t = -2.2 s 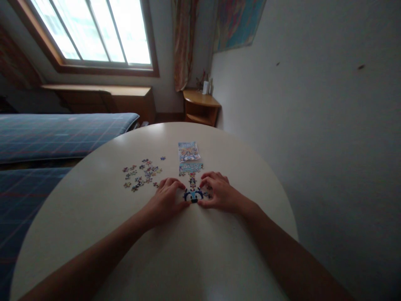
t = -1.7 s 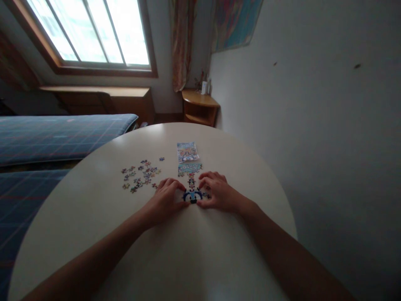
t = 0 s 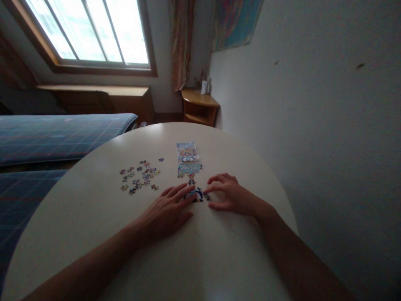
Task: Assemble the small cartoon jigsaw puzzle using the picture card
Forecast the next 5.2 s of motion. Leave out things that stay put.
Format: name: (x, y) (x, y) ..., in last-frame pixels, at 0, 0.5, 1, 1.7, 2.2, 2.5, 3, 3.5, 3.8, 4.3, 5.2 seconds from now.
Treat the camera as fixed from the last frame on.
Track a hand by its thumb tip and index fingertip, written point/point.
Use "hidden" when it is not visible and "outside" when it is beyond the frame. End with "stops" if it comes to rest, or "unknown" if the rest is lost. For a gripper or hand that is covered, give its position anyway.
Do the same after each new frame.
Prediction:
multicolored jigsaw piece: (208, 197) (209, 195) (210, 197) (207, 197) (207, 198) (207, 197) (198, 182) (197, 183) (197, 184) (199, 186) (200, 187)
left hand: (189, 213)/(199, 196) (193, 220)/(201, 196) (192, 223)/(202, 200) (193, 223)/(202, 201) (192, 222)/(201, 201) (192, 222)/(201, 201) (192, 222)/(201, 200) (192, 221)/(200, 200) (193, 221)/(201, 201) (191, 220)/(201, 201) (152, 176)/(152, 167)
right hand: (209, 206)/(203, 194) (210, 200)/(209, 194) (211, 199)/(211, 194) (208, 200)/(207, 199) (207, 201)/(206, 198) (208, 202)/(206, 198) (198, 182)/(196, 182) (197, 183)/(196, 185) (197, 185)/(195, 186) (207, 183)/(198, 187) (213, 176)/(207, 179)

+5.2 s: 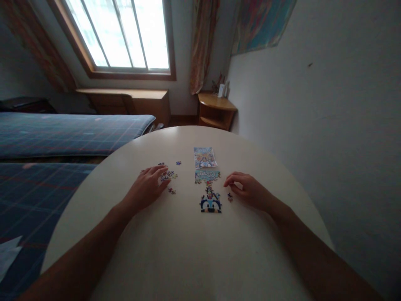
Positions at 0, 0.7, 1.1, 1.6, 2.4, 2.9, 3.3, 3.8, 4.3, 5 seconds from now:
reddish jigsaw piece: (230, 197) (230, 196) (230, 197) (230, 200) (202, 192) (202, 195) hidden hidden hidden hidden
left hand: (169, 179)/(169, 170) (161, 168)/(162, 161) (159, 168)/(160, 162) (186, 188)/(192, 178) (191, 198)/(201, 192) (192, 199)/(204, 196) (193, 212)/(210, 197) (201, 215)/(210, 198) (200, 215)/(208, 197) (198, 210)/(207, 196)
right hand: (232, 185)/(225, 188) (230, 201)/(228, 196) (232, 201)/(227, 195) (233, 202)/(234, 201) (208, 191)/(203, 187) (212, 194)/(203, 187) (213, 208)/(208, 192) (213, 213)/(205, 192) (213, 210)/(206, 185) (210, 210)/(205, 184)

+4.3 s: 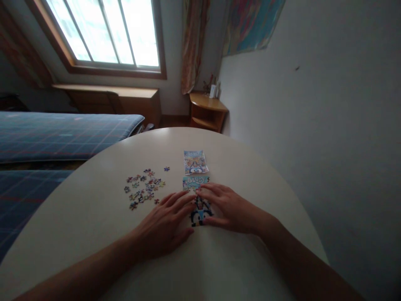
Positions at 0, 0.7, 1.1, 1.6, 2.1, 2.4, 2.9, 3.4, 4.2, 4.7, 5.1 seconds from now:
yellowish jigsaw piece: (162, 183) (162, 183) (162, 183) (162, 183) (162, 183) (162, 183) (162, 183) (165, 188) (169, 192) stops
left hand: (189, 228)/(199, 207) (187, 222)/(198, 206) (187, 222)/(197, 204) (186, 221)/(197, 205) (155, 187)/(157, 181) (164, 189)/(167, 174) (159, 189)/(163, 180) (165, 191)/(166, 185) (164, 194)/(173, 195) (172, 197)/(175, 197) (170, 197)/(173, 188)
right hand: (203, 222)/(196, 194) (201, 222)/(195, 191) (193, 235)/(194, 193) (206, 231)/(195, 194) (207, 224)/(198, 190) (206, 223)/(198, 191) unknown

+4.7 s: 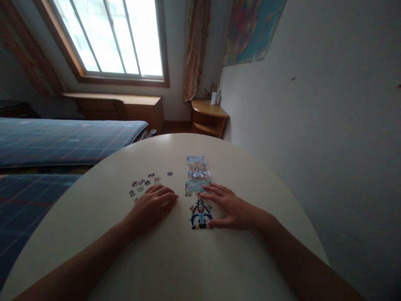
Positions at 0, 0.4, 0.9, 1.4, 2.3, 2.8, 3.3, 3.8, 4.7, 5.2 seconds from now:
yellowish jigsaw piece: (176, 197) (174, 199) (175, 198) (175, 198) (176, 200) (176, 199) (178, 202) (191, 191) (193, 194) (191, 195)
left hand: (175, 201)/(178, 201) (173, 201)/(175, 193) (173, 200)/(176, 190) (174, 201)/(175, 193) (175, 202)/(175, 199) (174, 202)/(173, 200) (176, 201)/(176, 202) (192, 192)/(193, 192) (193, 195)/(194, 195) (192, 197)/(193, 193)

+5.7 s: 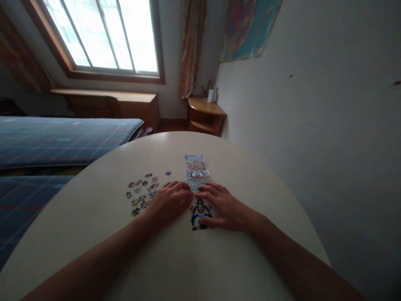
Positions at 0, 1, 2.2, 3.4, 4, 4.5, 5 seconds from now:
blue jigsaw piece: (168, 173) (168, 173) (172, 180) (193, 192) (193, 192) (193, 192) (183, 216)
left hand: (191, 197)/(193, 197) (169, 184)/(170, 175) (171, 180)/(173, 181) (188, 193)/(188, 194) (190, 194)/(189, 194) (186, 194)/(187, 194) (163, 191)/(164, 190)
right hand: (202, 223)/(194, 195) (209, 184)/(204, 179) (204, 189)/(200, 183) (194, 194)/(192, 190) (198, 191)/(192, 189) (195, 197)/(190, 189) (184, 221)/(181, 215)

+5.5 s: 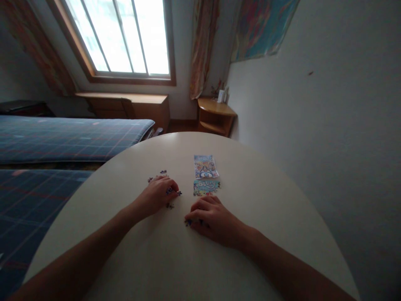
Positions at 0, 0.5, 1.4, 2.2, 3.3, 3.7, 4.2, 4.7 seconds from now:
orange and dark jigsaw piece: (170, 206) (171, 205) (171, 207) (201, 201) (202, 197) stops
left hand: (177, 192)/(177, 193) (170, 205)/(170, 204) (171, 208)/(168, 210) (197, 203)/(198, 198) (199, 200)/(199, 200) (198, 205)/(203, 204) (197, 204)/(203, 202) (187, 193)/(189, 190)
right hand: (191, 225)/(186, 221) (194, 220)/(189, 214) (194, 220)/(190, 214) (204, 197)/(201, 197) (209, 204)/(206, 198) (208, 209)/(203, 199) stops

